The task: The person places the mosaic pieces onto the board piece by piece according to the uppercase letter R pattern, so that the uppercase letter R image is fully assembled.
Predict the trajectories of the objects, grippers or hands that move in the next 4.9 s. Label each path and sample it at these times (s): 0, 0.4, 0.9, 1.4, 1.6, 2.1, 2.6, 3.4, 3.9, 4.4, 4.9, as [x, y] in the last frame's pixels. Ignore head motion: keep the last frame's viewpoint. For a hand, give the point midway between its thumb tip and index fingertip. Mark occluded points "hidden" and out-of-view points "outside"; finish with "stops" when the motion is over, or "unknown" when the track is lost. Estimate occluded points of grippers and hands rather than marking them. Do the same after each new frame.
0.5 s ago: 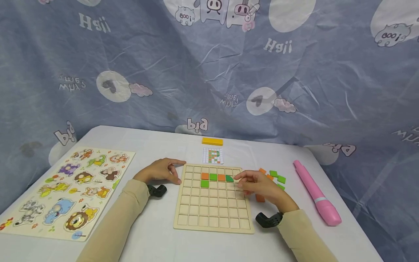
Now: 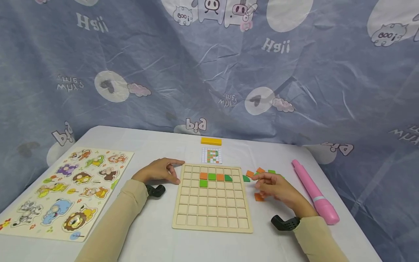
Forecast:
orange square tile: [259, 197] [259, 197] [259, 197] [259, 197] [259, 197] [259, 193] [256, 189] [232, 186] [216, 186] [206, 189] [203, 190]
right hand: [258, 183] [261, 185] [264, 188] [266, 198] [267, 200] [267, 196] [264, 191] [240, 186] [223, 187] [212, 190] [209, 192]

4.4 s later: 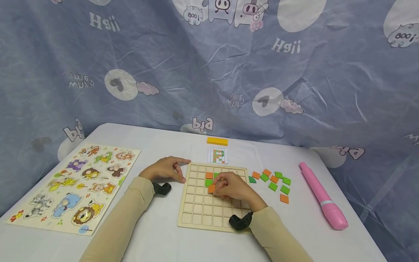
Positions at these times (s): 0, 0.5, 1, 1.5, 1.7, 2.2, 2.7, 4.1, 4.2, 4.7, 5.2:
light green square tile: [273, 186] [273, 186] [273, 186] [273, 186] [273, 186] [273, 186] [273, 186] [272, 187] [272, 186] [274, 183] [266, 176]
right hand: [218, 190] [215, 192] [215, 191] [232, 185] [243, 181] [273, 172] [281, 175] [281, 188] [281, 188] [283, 186] [274, 179]

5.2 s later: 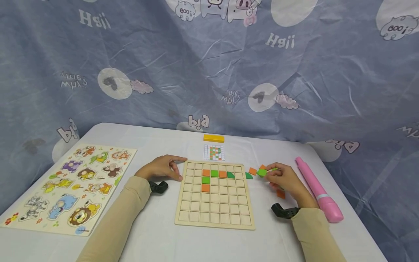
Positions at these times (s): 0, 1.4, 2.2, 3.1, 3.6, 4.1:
light green square tile: [263, 172] [222, 181] [215, 188] stops
right hand: [270, 175] [229, 183] [221, 189] [230, 183] [258, 180] [279, 179]

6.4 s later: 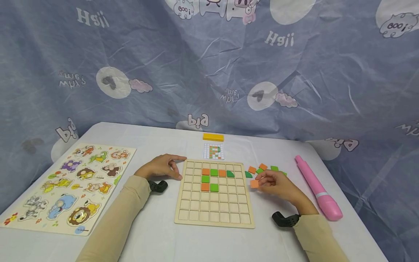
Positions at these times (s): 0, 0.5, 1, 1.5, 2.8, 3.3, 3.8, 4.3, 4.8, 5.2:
orange square tile: [255, 184] [240, 184] [229, 187] [224, 187] stops
dark green quarter-circle tile: [248, 175] [248, 175] [248, 175] [248, 175] [248, 175] [248, 175] [248, 175] [249, 177] [251, 182] [251, 182]
right hand: [262, 185] [248, 186] [236, 187] [231, 189] [248, 173] [255, 172] [253, 175] [255, 178] [260, 181] [258, 184]

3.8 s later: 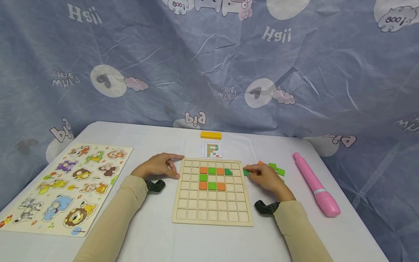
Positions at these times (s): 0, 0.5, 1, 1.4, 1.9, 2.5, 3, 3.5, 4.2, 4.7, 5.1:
dark green quarter-circle tile: [246, 173] [247, 175] [249, 180] [249, 180] [249, 181] [247, 178] [232, 184] stops
right hand: [251, 173] [253, 176] [258, 178] [255, 182] [254, 182] [252, 178] [238, 186] [234, 188] [235, 187] [242, 177] [269, 167]

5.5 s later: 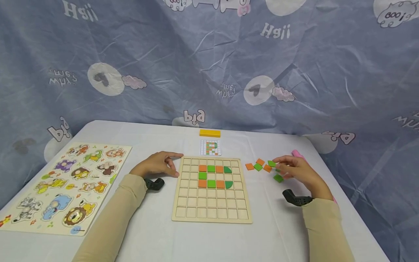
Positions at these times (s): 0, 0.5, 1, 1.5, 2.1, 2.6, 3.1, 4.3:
light green square tile: [278, 178] [278, 178] [274, 177] [271, 177] [263, 171] [249, 166] [234, 171] [229, 176]
right hand: [279, 165] [284, 173] [284, 179] [278, 180] [270, 172] [256, 168] [241, 173] [234, 177]

